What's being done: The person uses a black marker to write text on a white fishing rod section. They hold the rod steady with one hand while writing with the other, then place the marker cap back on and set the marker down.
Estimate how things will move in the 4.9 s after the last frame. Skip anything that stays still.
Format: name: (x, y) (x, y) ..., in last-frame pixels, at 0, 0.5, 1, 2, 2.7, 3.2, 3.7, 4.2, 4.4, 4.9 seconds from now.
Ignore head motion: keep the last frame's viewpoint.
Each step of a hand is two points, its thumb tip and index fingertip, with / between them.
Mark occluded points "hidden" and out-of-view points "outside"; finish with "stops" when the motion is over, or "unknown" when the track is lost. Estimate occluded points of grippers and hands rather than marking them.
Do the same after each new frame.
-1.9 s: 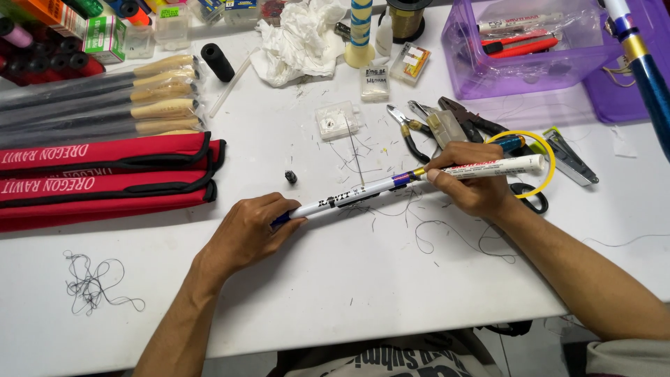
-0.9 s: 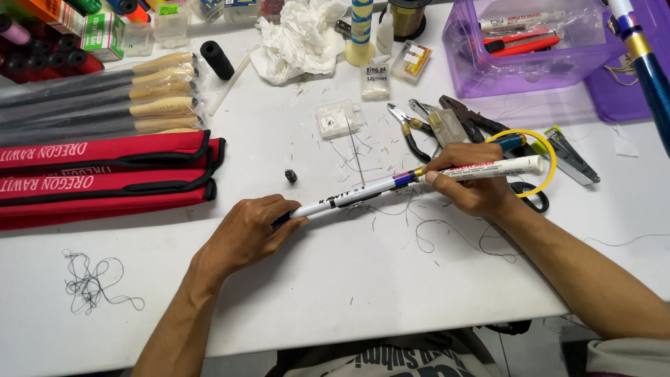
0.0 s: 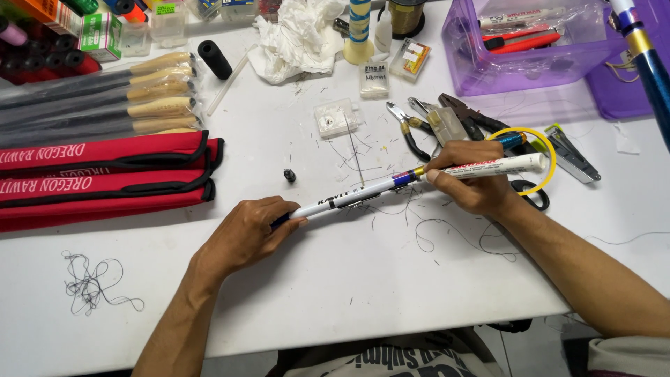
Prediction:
white and blue fishing rod: (387, 183) (387, 184) (387, 184) (384, 187) (390, 199) (387, 190) (377, 199) (376, 192) stops
white Snowman permanent marker: (482, 169) (482, 170) (485, 168) (566, 112) (566, 112) (565, 106) (515, 129) (451, 181) (443, 187) (431, 182)
black marker cap: (289, 176) (289, 176) (289, 176) (289, 176) (289, 176) (289, 176) (289, 176) (333, 166) (351, 166) (361, 168)
left hand: (300, 220)/(299, 212) (300, 219)/(298, 212) (300, 219)/(298, 208) (288, 211)/(289, 195) (297, 206)/(292, 194) (285, 192)/(278, 182) (293, 184)/(285, 158) (321, 162)/(328, 151) (339, 160)/(348, 151) (359, 165)/(363, 152)
right hand: (426, 170)/(424, 175) (426, 172)/(424, 176) (433, 159)/(424, 154) (545, 107)/(572, 95) (542, 118)/(572, 101) (554, 130)/(561, 96) (491, 136)/(512, 123) (464, 185)/(453, 168) (455, 189)/(444, 174) (445, 190)/(439, 172)

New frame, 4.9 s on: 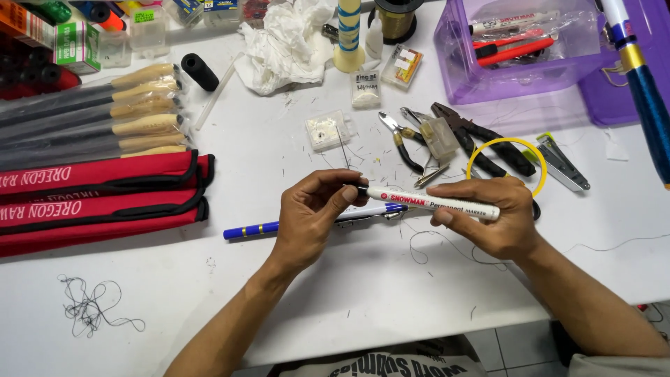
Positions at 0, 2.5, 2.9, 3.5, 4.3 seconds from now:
white and blue fishing rod: (373, 210) (375, 216) (376, 211) (351, 206) (251, 168)
left hand: (356, 190)/(359, 175) (268, 240)/(272, 229) (269, 239)/(268, 230) (231, 208)/(221, 200) (275, 202)/(271, 212)

